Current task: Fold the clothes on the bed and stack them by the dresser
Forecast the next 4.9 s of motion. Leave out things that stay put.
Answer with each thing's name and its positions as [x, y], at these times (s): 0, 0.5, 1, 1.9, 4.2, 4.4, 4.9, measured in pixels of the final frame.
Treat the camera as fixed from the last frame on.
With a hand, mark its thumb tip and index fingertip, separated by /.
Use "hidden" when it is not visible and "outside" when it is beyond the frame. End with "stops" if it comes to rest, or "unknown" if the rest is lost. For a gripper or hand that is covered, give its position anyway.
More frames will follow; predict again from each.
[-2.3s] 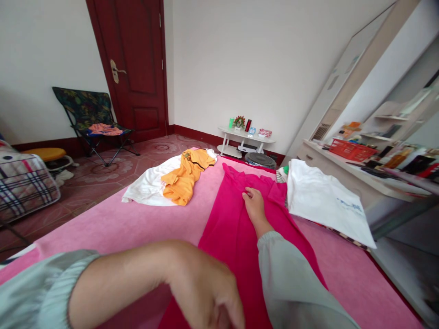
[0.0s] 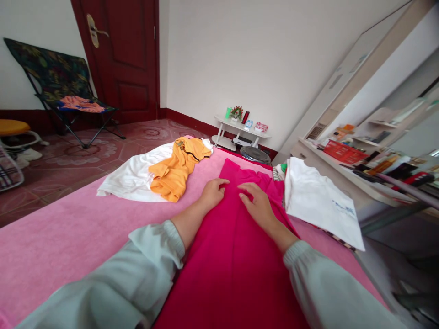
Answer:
magenta buttoned shirt: [235, 238] [247, 243] [249, 246] [256, 239] [266, 255] [265, 250] [259, 248]
left hand: [223, 189]/[230, 182] [245, 209]/[237, 202] [238, 204]/[238, 206] [251, 200]/[250, 190] [223, 314]/[231, 308] [254, 237]/[259, 226] [257, 219]/[257, 207]
right hand: [241, 194]/[236, 188] [238, 301]/[219, 302] [233, 319]/[224, 326] [249, 322]/[230, 321] outside/[227, 321] [231, 328]/[226, 319] [238, 315]/[229, 313]

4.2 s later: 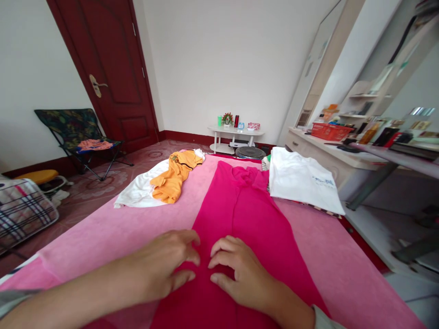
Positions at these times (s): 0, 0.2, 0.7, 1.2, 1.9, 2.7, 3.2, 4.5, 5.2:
magenta buttoned shirt: [237, 223] [240, 223] [240, 224] [240, 234] [232, 218] [237, 221] [224, 213] [219, 235] [224, 233]
left hand: [202, 262]/[210, 261] [232, 216]/[238, 207] [242, 204]/[243, 195] [239, 205]/[242, 199] [234, 191]/[237, 192] [246, 206]/[242, 205] [222, 181]/[228, 182] [233, 192]/[234, 188] [227, 199]/[233, 195]
right hand: [213, 277]/[210, 271] [215, 277]/[210, 271] [218, 267]/[212, 267] [309, 299]/[319, 297] [247, 197]/[245, 197] [265, 163]/[263, 166] unknown

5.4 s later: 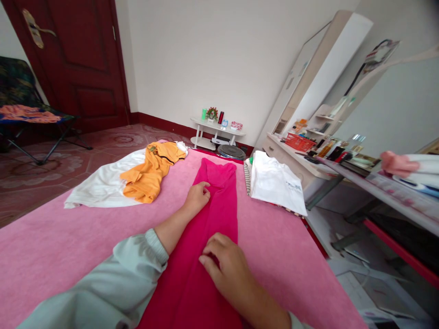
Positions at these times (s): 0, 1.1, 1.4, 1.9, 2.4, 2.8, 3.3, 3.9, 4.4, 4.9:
magenta buttoned shirt: [213, 228] [210, 220] [209, 224] [207, 239] [207, 234] [206, 238] [208, 226] [206, 215] [205, 215] [208, 210]
left hand: [207, 194]/[212, 186] [208, 177]/[211, 174] [226, 205]/[229, 193] [203, 233]/[215, 220] [158, 283]/[177, 274] [166, 279]/[181, 281] [174, 243]/[192, 250] [209, 167]/[208, 166] [215, 166]/[210, 165] unknown
right hand: [206, 254]/[206, 257] [202, 258]/[202, 260] [203, 257]/[202, 259] [223, 250]/[212, 252] [229, 307]/[216, 270] [243, 300]/[222, 295] [221, 231]/[211, 221] [209, 204]/[213, 191] unknown

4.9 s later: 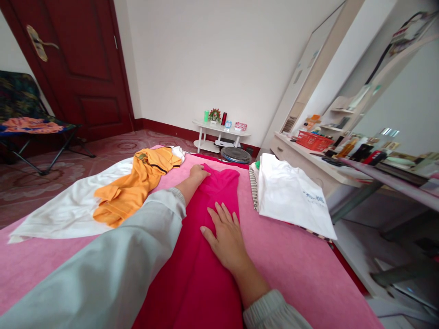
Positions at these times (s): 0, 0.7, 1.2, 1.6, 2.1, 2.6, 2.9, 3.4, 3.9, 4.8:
magenta buttoned shirt: [202, 236] [202, 241] [193, 274] [184, 304] [181, 317] [172, 328] [202, 227] [202, 227] [204, 223] [201, 222]
right hand: [204, 227]/[209, 208] [207, 227]/[210, 210] [224, 270]/[208, 249] outside outside outside [231, 200]/[234, 195] [229, 210]/[227, 199] [209, 213]/[211, 198] [219, 202]/[228, 192]

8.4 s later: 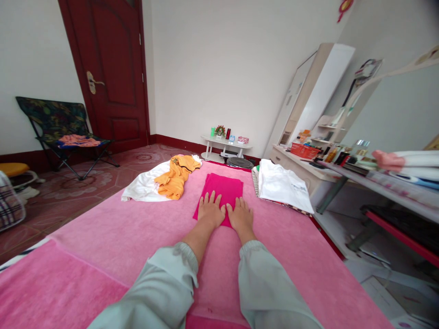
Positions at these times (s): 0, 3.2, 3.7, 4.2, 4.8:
magenta buttoned shirt: [222, 196] [214, 202] [229, 214] stops

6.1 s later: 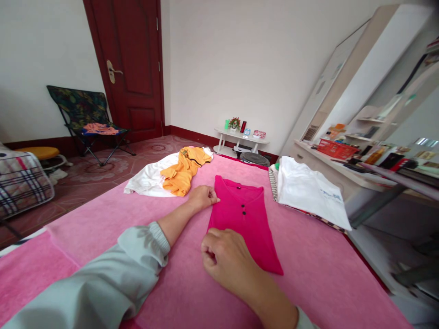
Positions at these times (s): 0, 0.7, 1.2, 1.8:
magenta buttoned shirt: [241, 219] [238, 214] [239, 223] [251, 217]
left hand: [219, 200]/[214, 201] [216, 194]/[209, 197] [221, 219]/[213, 216] [250, 223]/[255, 216]
right hand: [211, 254]/[207, 253] [223, 234]/[228, 243] [258, 222]/[266, 219] [257, 214]/[253, 201]

